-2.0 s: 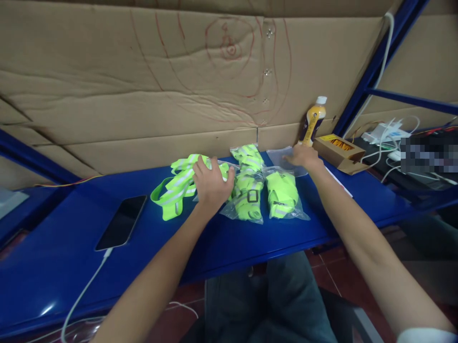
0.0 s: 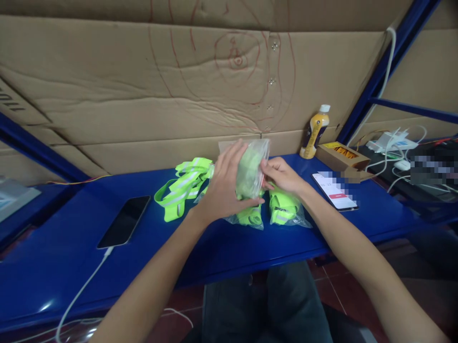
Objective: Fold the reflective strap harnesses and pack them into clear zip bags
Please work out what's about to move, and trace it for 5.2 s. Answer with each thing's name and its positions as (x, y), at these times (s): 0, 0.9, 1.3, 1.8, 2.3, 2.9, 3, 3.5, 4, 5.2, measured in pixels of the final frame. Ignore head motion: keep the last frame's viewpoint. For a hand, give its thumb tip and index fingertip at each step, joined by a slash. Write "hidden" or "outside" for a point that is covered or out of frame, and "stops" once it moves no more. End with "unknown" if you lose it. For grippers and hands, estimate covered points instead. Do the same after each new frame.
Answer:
neon green reflective strap harness: (182, 188) (185, 179) (183, 171) (159, 90) (217, 89) (233, 127) (230, 131) (228, 146) (237, 136) (244, 153)
left hand: (268, 200)/(253, 147) (206, 175)/(185, 169) (184, 172)/(174, 161) (135, 55)/(114, 26) (188, 88)/(185, 63) unknown
right hand: (258, 163)/(265, 187) (272, 163)/(276, 172) (275, 158)/(276, 166) (229, 126)/(230, 113) (253, 106)/(246, 101) (240, 99)/(228, 89) (234, 102)/(222, 94) (240, 123)/(243, 84) (248, 99)/(227, 84) (239, 105)/(248, 111)

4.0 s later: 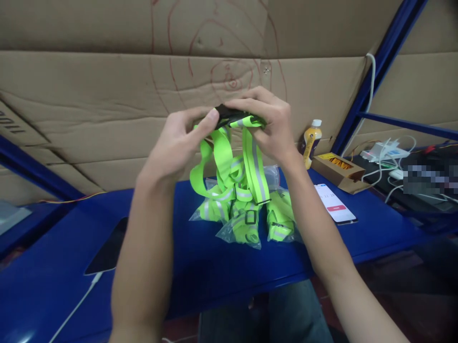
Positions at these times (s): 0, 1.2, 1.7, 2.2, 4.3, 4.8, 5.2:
neon green reflective strap harness: (230, 157) (238, 172) (232, 156) (225, 179) (225, 171) (226, 164) (214, 161)
left hand: (228, 116)/(228, 122) (237, 145)/(229, 133) unknown
right hand: (242, 121)/(222, 108) (232, 128)/(242, 131) (392, 87)/(386, 113) (377, 88)/(366, 102) (239, 126)/(224, 120) (236, 149)/(241, 150) (225, 149)/(206, 131)

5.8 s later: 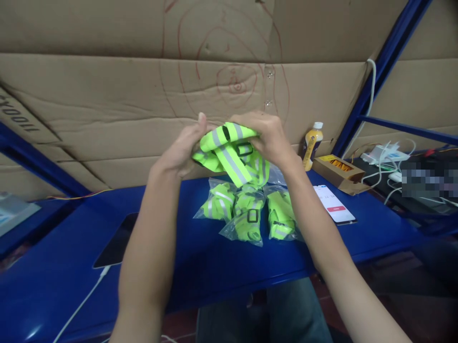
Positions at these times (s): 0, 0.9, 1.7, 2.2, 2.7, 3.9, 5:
neon green reflective strap harness: (230, 151) (231, 154) (229, 144) (225, 139) (232, 130) (239, 130) (223, 125)
left hand: (224, 127)/(221, 143) (219, 124)/(225, 139) (214, 110)/(230, 129) (226, 143)/(221, 132) (211, 107)/(225, 119) (254, 154)/(230, 117) (228, 126)/(216, 116)
right hand: (243, 137)/(224, 127) (238, 139)/(217, 131) (241, 142)/(231, 135) (233, 160)/(221, 116) (235, 148)/(238, 129) unknown

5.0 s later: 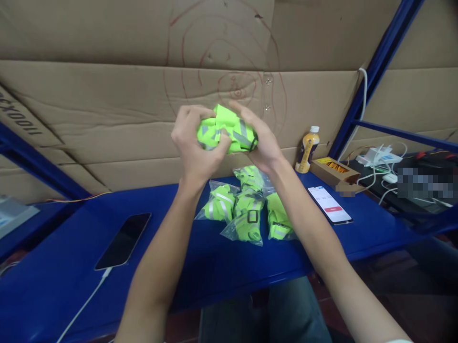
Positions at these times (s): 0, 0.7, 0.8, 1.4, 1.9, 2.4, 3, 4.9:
neon green reflective strap harness: (226, 131) (239, 138) (238, 137) (238, 134) (236, 137) (247, 140) (221, 111) (238, 129)
left hand: (231, 132)/(220, 123) (235, 121)/(235, 116) (236, 125)/(233, 120) (236, 130)/(228, 121) (238, 129)/(224, 132) (252, 150)/(240, 128) (221, 129)/(212, 125) unknown
right hand: (239, 108)/(226, 102) (235, 127)/(236, 118) (237, 128)/(236, 115) (236, 134)/(237, 128) (233, 151)/(233, 114) (238, 150)/(239, 127) (244, 102)/(242, 131) (233, 131)/(238, 126)

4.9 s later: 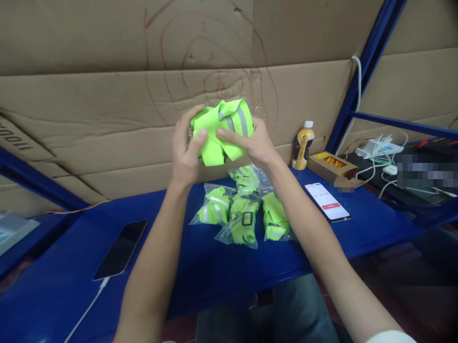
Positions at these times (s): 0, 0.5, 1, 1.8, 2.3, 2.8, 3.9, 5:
neon green reflective strap harness: (222, 131) (213, 136) (215, 139) (239, 166) (259, 174) (309, 150) (249, 184) (244, 194)
clear zip bag: (265, 178) (265, 178) (265, 178) (265, 178) (265, 178) (283, 178) (192, 198) (190, 204)
right hand: (214, 134)/(223, 128) (205, 137)/(211, 123) (216, 110)/(210, 123) (224, 161)/(226, 158) (249, 182)/(252, 166) (306, 145)/(305, 142) (237, 193)/(243, 179) (233, 203)/(236, 191)

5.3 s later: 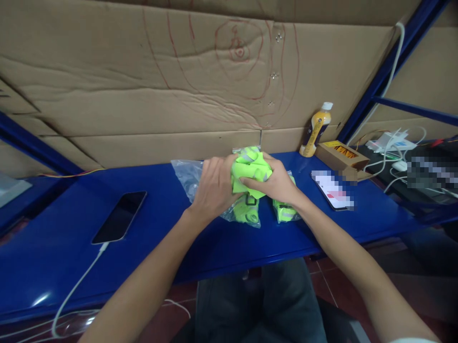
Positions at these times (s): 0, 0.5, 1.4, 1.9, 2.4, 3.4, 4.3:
neon green reflective strap harness: (250, 174) (248, 178) (244, 180) (238, 172) (239, 179) (224, 177) (249, 132)
clear zip bag: (192, 178) (197, 180) (201, 178) (193, 178) (197, 181) (222, 176) (249, 124)
left hand: (253, 188)/(239, 156) (249, 184)/(238, 160) (245, 184)/(235, 162) (239, 176)/(229, 157) (245, 180)/(234, 161) (244, 176)/(228, 145) (229, 74)/(232, 107)
right hand: (240, 180)/(247, 173) (240, 184)/(251, 178) (240, 180)/(234, 168) (237, 192)/(233, 159) (236, 181)/(235, 166) (240, 168)/(236, 173) (258, 94)/(263, 104)

